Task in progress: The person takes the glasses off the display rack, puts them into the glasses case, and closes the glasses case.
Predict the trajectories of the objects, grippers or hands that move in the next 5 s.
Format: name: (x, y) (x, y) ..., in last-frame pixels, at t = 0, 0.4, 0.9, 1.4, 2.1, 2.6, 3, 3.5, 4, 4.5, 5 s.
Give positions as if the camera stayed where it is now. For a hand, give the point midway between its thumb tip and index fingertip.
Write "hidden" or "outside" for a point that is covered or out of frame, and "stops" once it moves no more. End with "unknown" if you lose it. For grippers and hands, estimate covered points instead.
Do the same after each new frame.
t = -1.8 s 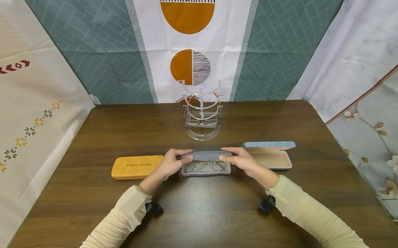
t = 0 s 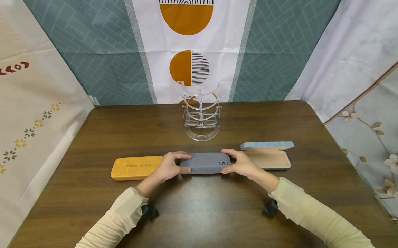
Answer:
left hand: (190, 164) (188, 165) (186, 167) (183, 154) (176, 138) (175, 128) (174, 121) (173, 116) (174, 113) (176, 112) (180, 114)
right hand: (220, 161) (220, 162) (221, 162) (222, 150) (226, 132) (226, 124) (225, 119) (223, 115) (219, 112) stops

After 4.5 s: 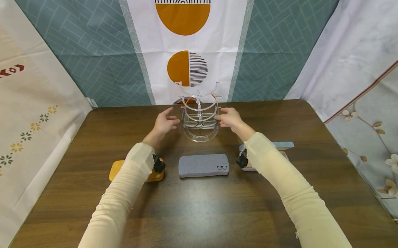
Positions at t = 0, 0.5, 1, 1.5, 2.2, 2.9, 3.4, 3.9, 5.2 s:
glasses with orange arms: (200, 123) (200, 123) (200, 123) (200, 124) (200, 125) (200, 127) (200, 129) (200, 132) (201, 141)
left hand: (174, 113) (178, 115) (180, 117) (180, 116) (179, 117) (178, 120) (178, 122) (178, 125) (177, 134)
right hand: (216, 113) (215, 114) (215, 114) (216, 114) (217, 116) (217, 118) (218, 120) (218, 123) (221, 132)

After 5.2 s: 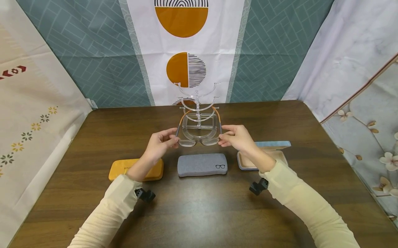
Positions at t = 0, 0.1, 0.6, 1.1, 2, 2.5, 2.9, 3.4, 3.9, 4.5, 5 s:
glasses with orange arms: (199, 140) (199, 141) (198, 146) (199, 150) (200, 156) stops
left hand: (176, 134) (176, 135) (175, 140) (175, 144) (177, 151) (178, 152) (177, 153) (179, 155) (180, 156) (182, 158) (184, 159)
right hand: (219, 131) (219, 132) (219, 136) (220, 140) (222, 144) stops

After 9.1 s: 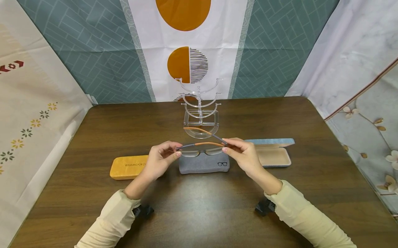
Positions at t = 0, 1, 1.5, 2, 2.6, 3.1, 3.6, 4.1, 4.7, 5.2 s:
glasses with orange arms: (202, 150) (202, 150) (202, 151) (202, 151) (204, 151) (205, 150) (211, 151) (221, 152) (230, 153) (238, 154)
left hand: (180, 151) (177, 146) (179, 150) (180, 149) (184, 152) (186, 153) (192, 153) (200, 154) (210, 156) (216, 157)
right hand: (221, 145) (221, 147) (221, 148) (222, 148) (223, 148) (226, 148) (229, 156) (238, 157) (247, 157) (255, 157)

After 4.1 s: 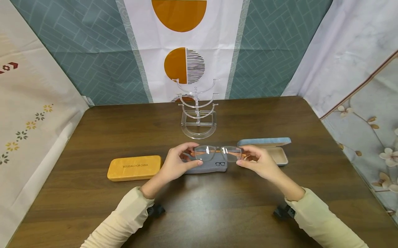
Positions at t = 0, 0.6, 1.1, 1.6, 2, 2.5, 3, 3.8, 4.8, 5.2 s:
glasses with orange arms: (218, 152) (227, 153) (235, 153) (242, 153) (249, 152) (258, 153) (263, 153) (263, 155) stops
left hand: (198, 155) (208, 156) (213, 157) (221, 156) (227, 155) (237, 156) (244, 156) (241, 160) (239, 138) (245, 142)
right hand: (235, 157) (244, 157) (252, 157) (260, 156) (266, 156) (277, 156) (282, 156) (278, 157) (288, 139) (285, 139)

